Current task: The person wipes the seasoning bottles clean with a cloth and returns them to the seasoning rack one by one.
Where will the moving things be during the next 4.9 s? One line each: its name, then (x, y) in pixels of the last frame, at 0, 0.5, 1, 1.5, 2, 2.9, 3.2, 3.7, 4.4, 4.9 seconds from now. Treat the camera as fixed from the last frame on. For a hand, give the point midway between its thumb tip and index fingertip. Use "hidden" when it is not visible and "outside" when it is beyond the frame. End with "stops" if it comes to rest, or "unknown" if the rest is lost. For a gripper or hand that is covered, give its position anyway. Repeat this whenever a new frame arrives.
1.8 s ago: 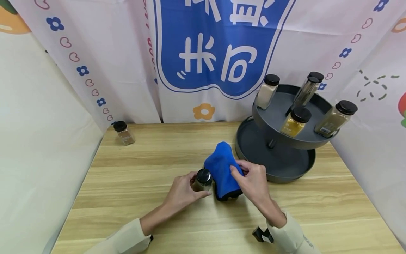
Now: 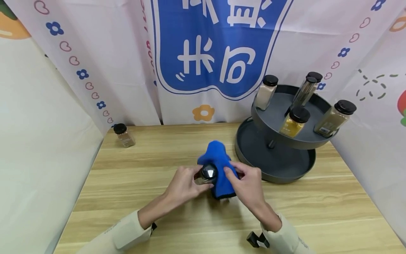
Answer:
green herb seasoning bottle with black cap: (207, 176) (207, 175) (206, 173) (205, 174) (204, 174) (205, 173) (204, 173) (204, 172) (200, 170) (201, 175)
blue cloth with black trim: (219, 168) (220, 165) (219, 165) (218, 164) (217, 163) (217, 177) (217, 169) (216, 166) (221, 171) (225, 169)
left hand: (206, 178) (206, 178) (205, 176) (204, 179) (203, 179) (203, 178) (202, 178) (202, 175) (198, 174) (198, 178)
right hand: (218, 167) (219, 165) (217, 165) (216, 165) (216, 164) (213, 168) (214, 167) (214, 166) (219, 165) (227, 162)

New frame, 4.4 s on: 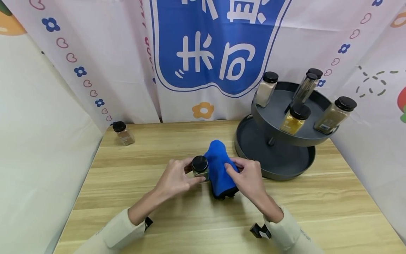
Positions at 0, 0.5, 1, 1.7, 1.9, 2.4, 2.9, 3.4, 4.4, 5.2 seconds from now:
green herb seasoning bottle with black cap: (200, 168) (201, 172) (201, 175) (199, 175) (199, 175) (202, 174) (204, 173) (205, 172) (207, 172) (206, 176)
blue cloth with black trim: (221, 169) (225, 166) (226, 166) (225, 167) (225, 168) (226, 168) (226, 168) (224, 168) (219, 177) (217, 166)
left hand: (198, 172) (198, 176) (198, 179) (196, 174) (195, 176) (201, 175) (203, 175) (203, 176) (206, 178) (203, 183)
right hand: (219, 163) (227, 159) (228, 160) (227, 161) (227, 161) (228, 162) (227, 161) (224, 162) (215, 169) (216, 165)

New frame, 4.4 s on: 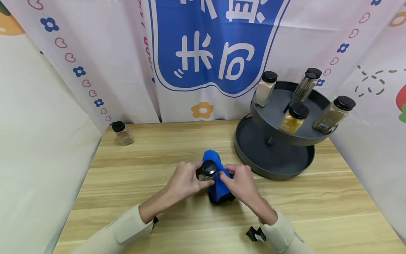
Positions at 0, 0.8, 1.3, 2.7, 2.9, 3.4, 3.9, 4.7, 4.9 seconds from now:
green herb seasoning bottle with black cap: (207, 171) (206, 176) (205, 175) (205, 176) (205, 174) (204, 178) (202, 182) stops
blue cloth with black trim: (218, 176) (216, 165) (217, 166) (217, 162) (217, 179) (219, 175) (226, 167) stops
left hand: (205, 178) (203, 182) (203, 181) (203, 181) (204, 179) (203, 180) (199, 186) (198, 185) (200, 180)
right hand: (214, 169) (215, 165) (214, 166) (215, 164) (211, 172) (219, 167) (228, 161) stops

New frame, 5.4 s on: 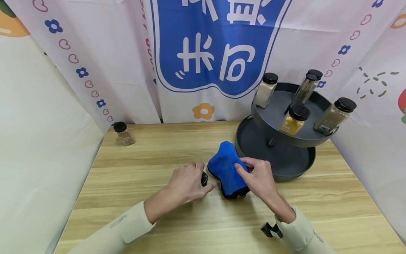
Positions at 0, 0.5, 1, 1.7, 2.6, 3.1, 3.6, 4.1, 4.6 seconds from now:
green herb seasoning bottle with black cap: (203, 181) (204, 181) (202, 180) (201, 164) (206, 161) (207, 160) (206, 160) stops
blue cloth with black trim: (228, 169) (228, 170) (228, 170) (229, 165) (226, 153) (226, 155) (225, 155) stops
left hand: (203, 176) (200, 183) (197, 181) (196, 163) (197, 159) (198, 158) (197, 158) stops
right hand: (230, 163) (230, 164) (230, 164) (230, 161) (227, 157) (227, 157) (225, 157) stops

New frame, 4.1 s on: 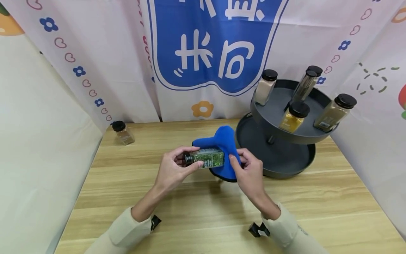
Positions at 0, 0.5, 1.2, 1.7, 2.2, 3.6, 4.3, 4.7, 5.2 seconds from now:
green herb seasoning bottle with black cap: (205, 159) (204, 161) (201, 159) (200, 159) (198, 163) (196, 188) (197, 192) stops
blue cloth with black trim: (224, 152) (222, 153) (222, 156) (213, 162) (218, 161) (204, 121) (196, 140) (202, 146) (202, 148)
left hand: (196, 157) (195, 159) (193, 157) (191, 157) (190, 160) (192, 186) (195, 191) stops
right hand: (225, 155) (222, 157) (221, 156) (216, 161) (219, 156) (205, 116) (194, 143) (195, 156) (195, 160)

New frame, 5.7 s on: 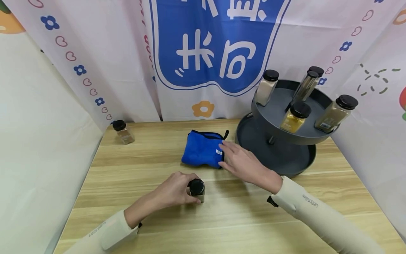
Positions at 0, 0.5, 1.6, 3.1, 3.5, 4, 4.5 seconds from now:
green herb seasoning bottle with black cap: (197, 190) (200, 179) (230, 132) (246, 139) stops
left hand: (195, 192) (199, 181) (227, 135) (241, 142) (240, 142) (242, 137) (243, 138)
right hand: (214, 155) (234, 161) (249, 173) (254, 175) (254, 175) unknown

